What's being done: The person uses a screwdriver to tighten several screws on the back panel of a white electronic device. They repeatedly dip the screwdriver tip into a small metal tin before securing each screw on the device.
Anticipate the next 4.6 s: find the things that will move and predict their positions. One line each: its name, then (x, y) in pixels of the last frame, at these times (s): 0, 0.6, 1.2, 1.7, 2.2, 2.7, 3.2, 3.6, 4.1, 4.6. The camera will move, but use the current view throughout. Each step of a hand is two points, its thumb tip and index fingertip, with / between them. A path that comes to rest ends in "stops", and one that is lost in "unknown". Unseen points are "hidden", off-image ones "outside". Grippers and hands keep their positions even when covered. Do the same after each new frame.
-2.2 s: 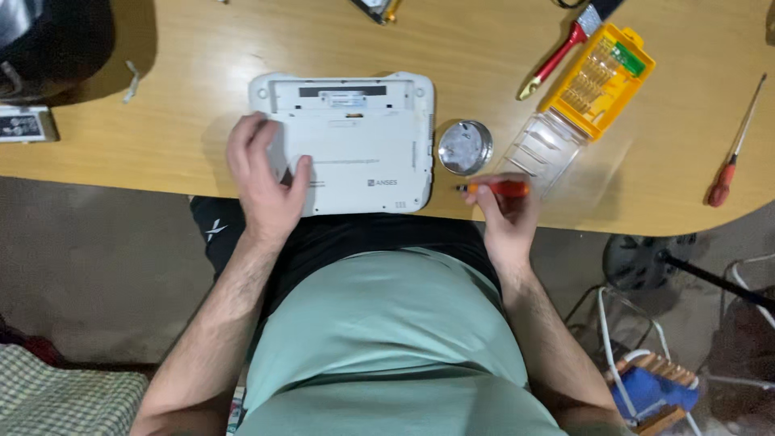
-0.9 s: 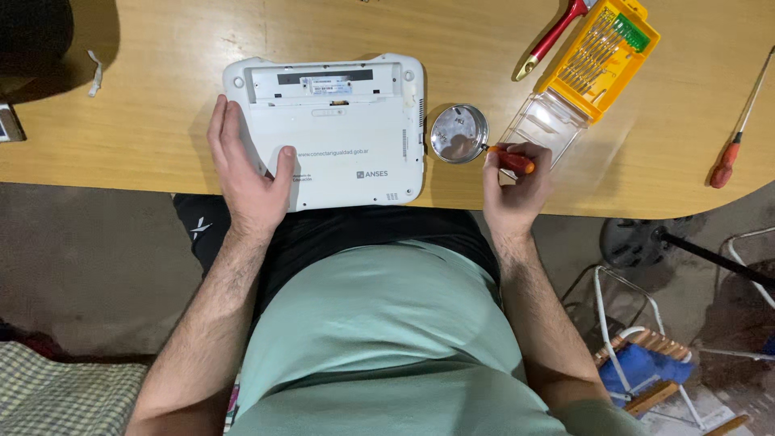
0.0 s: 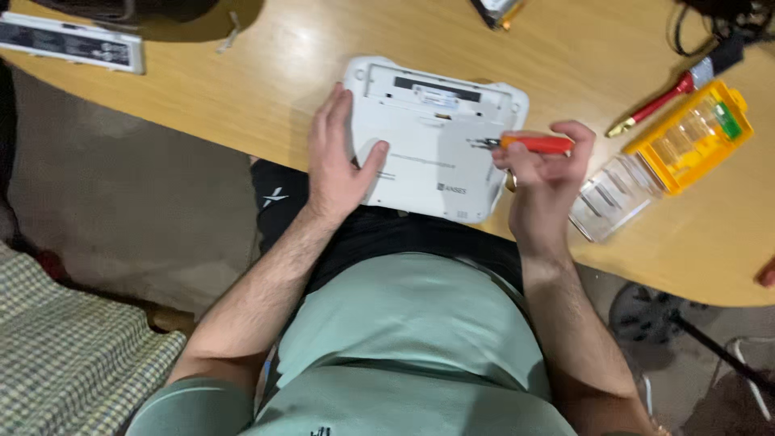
orange precision screwdriver: (528, 144) (527, 68) (510, 107) (508, 104) (506, 106) (481, 100) (474, 99) (482, 95) (472, 98) (463, 92)
left hand: (381, 140)/(345, 93) (381, 139)/(356, 97) (422, 144)/(430, 112) (455, 146)/(446, 107) (463, 148)/(455, 103) stops
right hand: (515, 145)/(551, 129) (516, 64)/(545, 52) (496, 101)/(525, 95) (492, 99)/(521, 93) (492, 101)/(516, 94) (485, 100)/(475, 92) (487, 88)/(479, 94) (497, 93)/(484, 97) (479, 94)/(471, 105) (480, 81)/(482, 99)

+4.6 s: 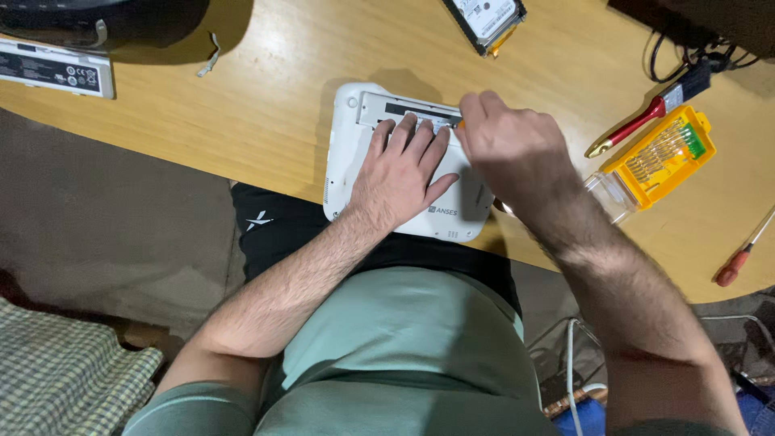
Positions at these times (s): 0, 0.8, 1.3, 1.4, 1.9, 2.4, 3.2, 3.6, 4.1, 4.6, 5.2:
right hand: (478, 114)/(480, 132) (470, 112)/(474, 127) (458, 119)/(459, 109) (454, 116)/(462, 96) (466, 121)/(468, 108) (469, 128)/(489, 125) (460, 120)/(487, 124) (466, 122)/(486, 132) stops

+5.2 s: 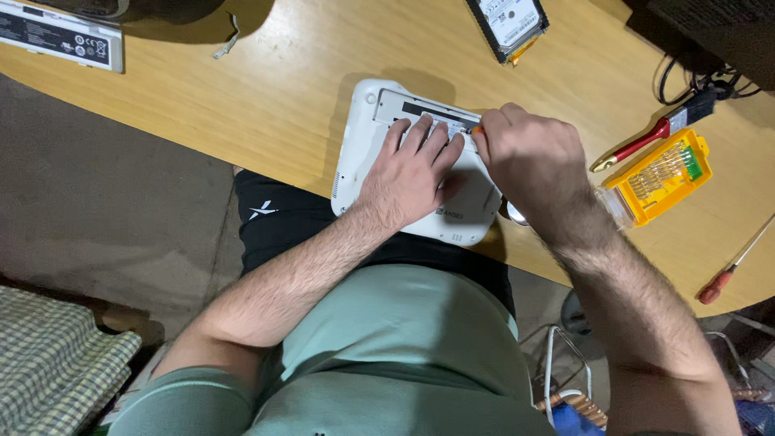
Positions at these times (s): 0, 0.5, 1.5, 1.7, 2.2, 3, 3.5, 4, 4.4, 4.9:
orange precision screwdriver: (478, 130) (478, 132) (495, 154) (498, 159) (548, 266) (562, 218) (564, 218) (567, 217) (580, 217) (575, 211)
right hand: (487, 127)/(498, 141) (486, 127)/(494, 137) (481, 122)/(480, 122) (491, 162)/(507, 159) (538, 262)/(542, 257) (547, 210)/(573, 215) (550, 209)/(575, 214) (554, 210)/(581, 214) (567, 209)/(594, 214) (561, 202)/(588, 208)

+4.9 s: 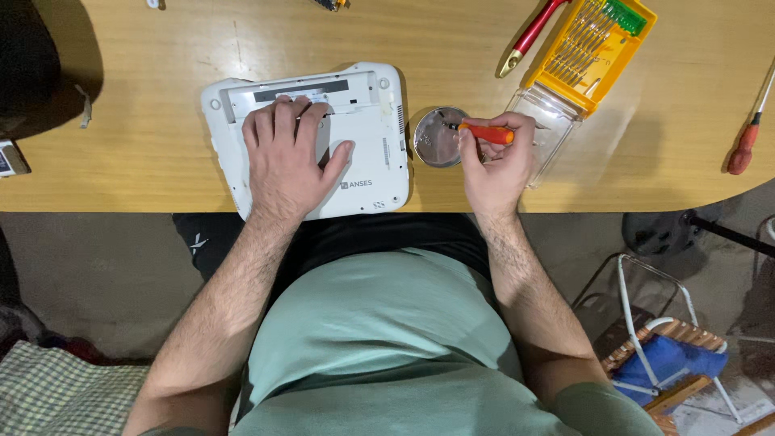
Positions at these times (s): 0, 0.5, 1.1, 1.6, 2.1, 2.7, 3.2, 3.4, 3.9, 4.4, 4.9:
orange precision screwdriver: (484, 132) (496, 130) (491, 123) (322, 85) (270, 87) (269, 89) (267, 92) (263, 94) (217, 99) (205, 103) (202, 100)
white netbook: (306, 142) (306, 142) (304, 144) (293, 152) stops
left hand: (347, 140)/(322, 108) (347, 139)/(321, 107) (347, 141)/(318, 109) (258, 154)/(240, 149) (261, 154)/(231, 124) (270, 150)/(227, 115) (273, 142)/(221, 110) (272, 141)/(222, 111) (271, 143)/(224, 113) (286, 148)/(232, 115) (284, 145)/(231, 116)
right hand: (467, 129)/(495, 123) (477, 127)/(507, 120) (480, 119)/(497, 119) (310, 86)/(336, 63) (258, 91)/(275, 71) (256, 93)/(270, 76) (254, 97)/(268, 80) (253, 98)/(263, 83) (212, 99)/(209, 95) (205, 94)/(224, 96) (198, 98)/(213, 86)

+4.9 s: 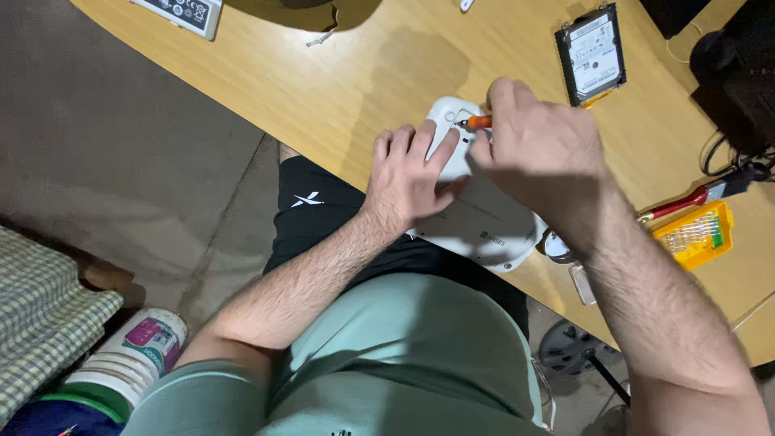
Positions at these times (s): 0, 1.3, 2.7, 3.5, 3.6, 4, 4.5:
orange precision screwdriver: (480, 122) (472, 126) (470, 123) (484, 121) (510, 128) (514, 252) (506, 275)
left hand: (463, 174)/(455, 132) (463, 175)/(455, 132) (462, 175)/(455, 134) (467, 175)/(454, 133) (465, 175)/(455, 133) (464, 177)/(452, 136) (463, 176)/(439, 138)
right hand: (480, 120)/(499, 120) (484, 120)/(499, 131) (477, 126)/(484, 127) (485, 127)/(487, 122) (508, 138)/(511, 127) (514, 260)/(521, 254) (500, 279)/(511, 269)

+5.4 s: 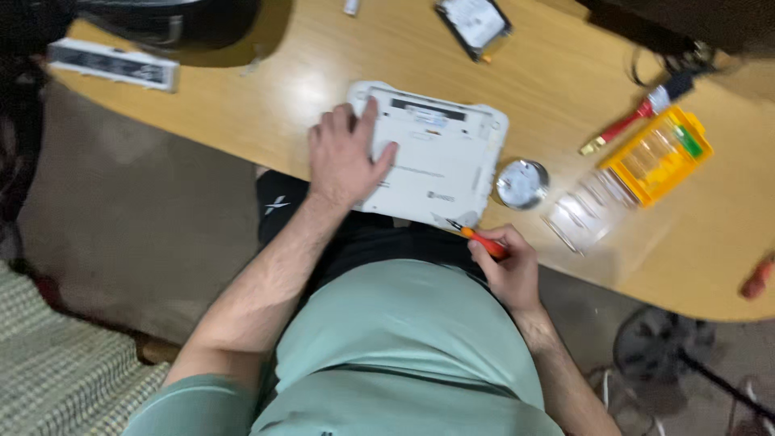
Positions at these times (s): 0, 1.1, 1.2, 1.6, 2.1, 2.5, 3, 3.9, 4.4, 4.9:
orange precision screwdriver: (482, 241) (640, 241) (639, 239) (640, 241) (637, 245) (637, 245) (637, 245) (641, 246) (618, 234) (590, 207)
white netbook: (420, 157) (416, 157) (417, 158) (421, 159) (423, 157) (414, 149) (425, 145) (424, 141) stops
left hand: (395, 146)/(374, 103) (340, 152)/(338, 136) (341, 160)/(336, 142) (344, 191)/(335, 151) (345, 202)/(334, 157) (322, 183)/(328, 152) (428, 210)/(431, 177) (454, 213)/(446, 159) stops
right hand: (473, 244)/(480, 235) (635, 240)/(646, 240) (634, 240)/(647, 240) (618, 240)/(619, 248) (470, 223)/(484, 212) (475, 220)/(477, 211) (506, 211)/(520, 202) (636, 258)/(649, 256) (634, 234)/(637, 229) (579, 199)/(613, 197)

